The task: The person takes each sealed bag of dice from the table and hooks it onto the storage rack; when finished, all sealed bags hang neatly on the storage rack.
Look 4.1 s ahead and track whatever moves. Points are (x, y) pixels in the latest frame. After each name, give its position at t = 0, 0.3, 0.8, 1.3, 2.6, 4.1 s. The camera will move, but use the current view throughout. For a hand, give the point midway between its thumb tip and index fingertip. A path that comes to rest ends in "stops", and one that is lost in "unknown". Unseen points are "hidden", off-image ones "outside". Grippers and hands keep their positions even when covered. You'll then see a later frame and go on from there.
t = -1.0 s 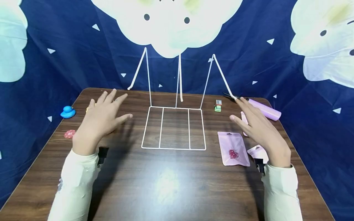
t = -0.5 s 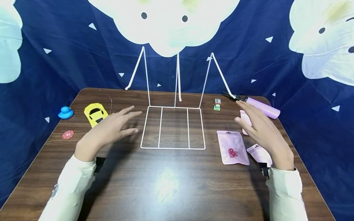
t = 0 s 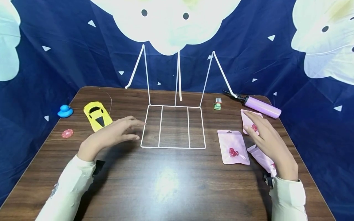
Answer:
left hand: (137, 131) (137, 136) (140, 144) (139, 145) (138, 146) (137, 147)
right hand: (240, 119) (242, 123) (247, 126) (248, 128) (262, 138) (276, 150)

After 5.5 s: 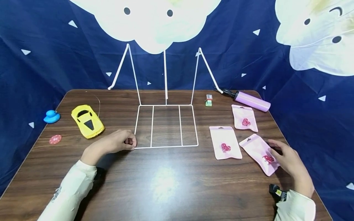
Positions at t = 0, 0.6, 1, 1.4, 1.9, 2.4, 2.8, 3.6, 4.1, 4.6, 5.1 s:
pink sealed bag of red dice: (261, 154) (261, 157) (264, 160) (264, 157) (263, 156) (264, 154) (264, 150) (271, 138) (276, 133) (285, 131) (287, 129)
right hand: (267, 146) (267, 148) (268, 149) (271, 150) (269, 150) (271, 149) (272, 147) (283, 137) (291, 134) (299, 135) (301, 134)

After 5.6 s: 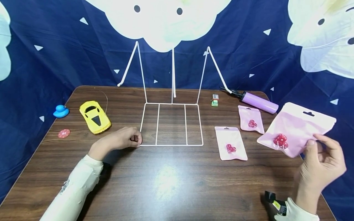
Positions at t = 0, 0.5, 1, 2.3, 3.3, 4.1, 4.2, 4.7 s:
pink sealed bag of red dice: (295, 130) (290, 127) (285, 126) (261, 124) (247, 122) (233, 120) (231, 120) (227, 120)
right hand: (309, 137) (304, 134) (297, 131) (272, 126) (259, 124) (245, 121) (244, 121) (239, 119)

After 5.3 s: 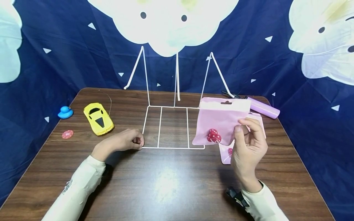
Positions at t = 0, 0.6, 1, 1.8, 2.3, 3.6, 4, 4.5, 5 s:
pink sealed bag of red dice: (221, 122) (211, 122) (208, 121) (202, 122) (199, 122) (189, 123) (189, 123) (186, 122) (180, 120)
left hand: (136, 148) (136, 148) (136, 149) (136, 149) (136, 149) (136, 149) (134, 148) (121, 140) (108, 136)
right hand: (233, 122) (223, 120) (220, 121) (214, 121) (212, 121) (204, 122) (204, 122) (202, 121) (194, 119)

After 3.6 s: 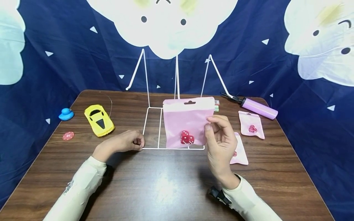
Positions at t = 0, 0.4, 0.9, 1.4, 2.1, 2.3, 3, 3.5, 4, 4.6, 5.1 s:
pink sealed bag of red dice: (189, 123) (188, 122) (186, 121) (179, 120) (164, 120) (160, 119) (138, 114) (130, 114) (128, 112) (131, 111) (135, 109)
left hand: (136, 149) (134, 149) (122, 140) (109, 136) (90, 131) stops
right hand: (203, 121) (203, 121) (201, 120) (194, 119) (178, 118) (175, 116) (156, 111) (148, 110) (145, 108) (146, 107) (150, 103)

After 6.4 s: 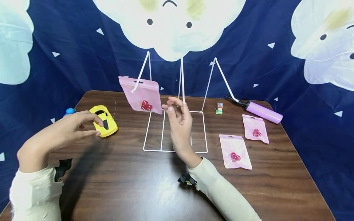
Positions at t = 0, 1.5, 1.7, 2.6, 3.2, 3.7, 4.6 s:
left hand: (95, 130) (101, 133) (102, 133) (109, 135) (112, 138) (114, 139) (118, 139)
right hand: (164, 103) (185, 111) (186, 112) (191, 114) (199, 115) (205, 115) (213, 116)

